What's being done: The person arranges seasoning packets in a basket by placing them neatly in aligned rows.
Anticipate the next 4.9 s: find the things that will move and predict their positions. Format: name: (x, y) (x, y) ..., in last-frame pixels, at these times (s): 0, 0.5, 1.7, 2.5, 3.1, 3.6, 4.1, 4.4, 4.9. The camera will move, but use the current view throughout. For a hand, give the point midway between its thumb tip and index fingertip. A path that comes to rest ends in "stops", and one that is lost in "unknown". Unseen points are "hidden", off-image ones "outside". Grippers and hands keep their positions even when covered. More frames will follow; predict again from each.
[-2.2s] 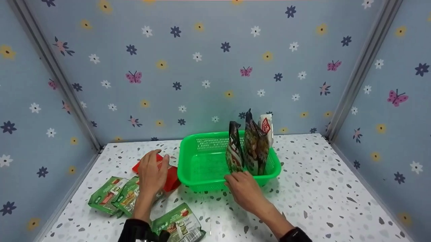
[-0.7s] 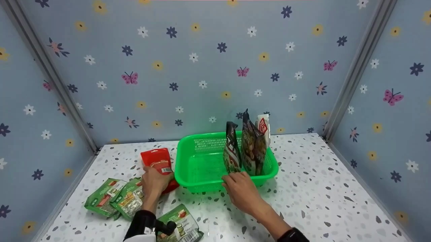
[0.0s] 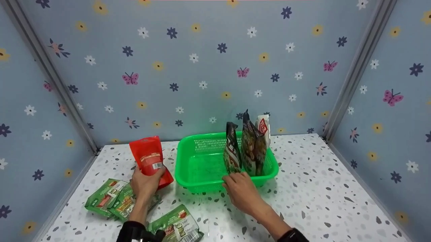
red seasoning pouch: (151, 162) (150, 151) (214, 155) (244, 169) (247, 167) (246, 169) (233, 158) (222, 154) (235, 154)
left hand: (149, 164) (150, 154) (211, 162) (234, 177) (237, 178) (239, 181) (226, 169) (213, 161) (208, 161)
right hand: (217, 179) (217, 179) (235, 154) (243, 153) (248, 154) (248, 154) (252, 147) (251, 148) (245, 153)

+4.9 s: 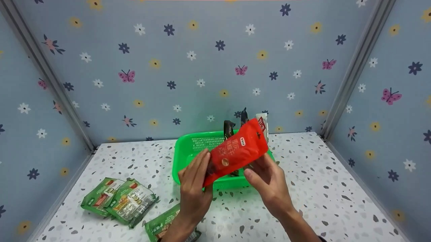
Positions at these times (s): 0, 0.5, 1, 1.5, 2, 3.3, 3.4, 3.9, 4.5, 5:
red seasoning pouch: (233, 153) (242, 159) (246, 156) (272, 141) (272, 142) (203, 135) (204, 136) (208, 137) (213, 138) (213, 138)
left hand: (206, 160) (216, 166) (221, 168) (205, 170) (202, 182) stops
right hand: (243, 152) (250, 148) (258, 143) (287, 133) (287, 136) (199, 131) (200, 132) (204, 131) (207, 134) (208, 134)

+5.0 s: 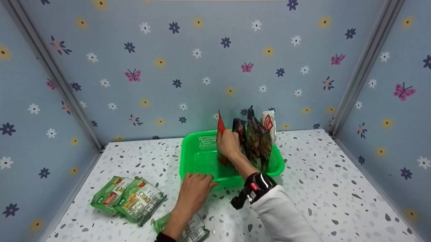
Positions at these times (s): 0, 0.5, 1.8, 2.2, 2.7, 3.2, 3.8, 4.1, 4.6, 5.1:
left hand: (210, 181) (209, 182) (211, 180) (210, 181) (209, 180) (209, 181) (210, 175) (191, 172) (178, 196) (176, 212)
right hand: (215, 132) (215, 130) (212, 112) (218, 119) (226, 168) (232, 174) stops

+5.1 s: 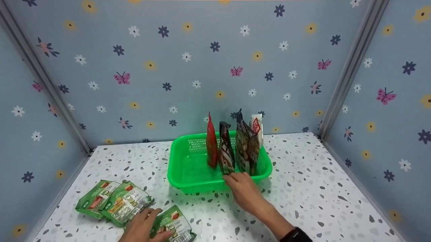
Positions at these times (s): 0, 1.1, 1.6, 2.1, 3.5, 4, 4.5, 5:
green and orange seasoning packet: (172, 227) (172, 224) (176, 221) (187, 209) (218, 186) (228, 174) stops
left hand: (164, 216) (159, 217) (167, 210) (182, 196) (210, 174) (222, 177) stops
right hand: (219, 177) (219, 177) (219, 177) (218, 176) (227, 175) (238, 164) stops

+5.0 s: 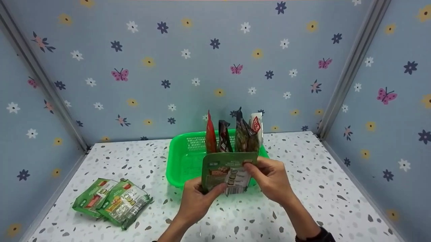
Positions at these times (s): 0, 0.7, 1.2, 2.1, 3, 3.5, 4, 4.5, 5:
green and orange seasoning packet: (228, 173) (213, 166) (214, 167) (218, 168) (241, 155) (248, 150) (245, 152) (239, 155) (230, 152)
left hand: (222, 176) (205, 168) (201, 171) (203, 181) (217, 177) (193, 171) (191, 180) stops
right hand: (239, 162) (235, 153) (223, 164) (220, 174) (240, 162) (247, 158) (243, 160) (238, 161) (230, 159)

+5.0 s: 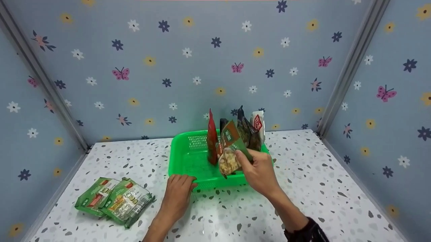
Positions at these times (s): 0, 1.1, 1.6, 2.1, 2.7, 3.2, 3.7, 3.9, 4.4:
green and orange seasoning packet: (233, 150) (211, 156) stops
right hand: (234, 156) (210, 156) (204, 156) (211, 159) (211, 159) (208, 160) (212, 160) stops

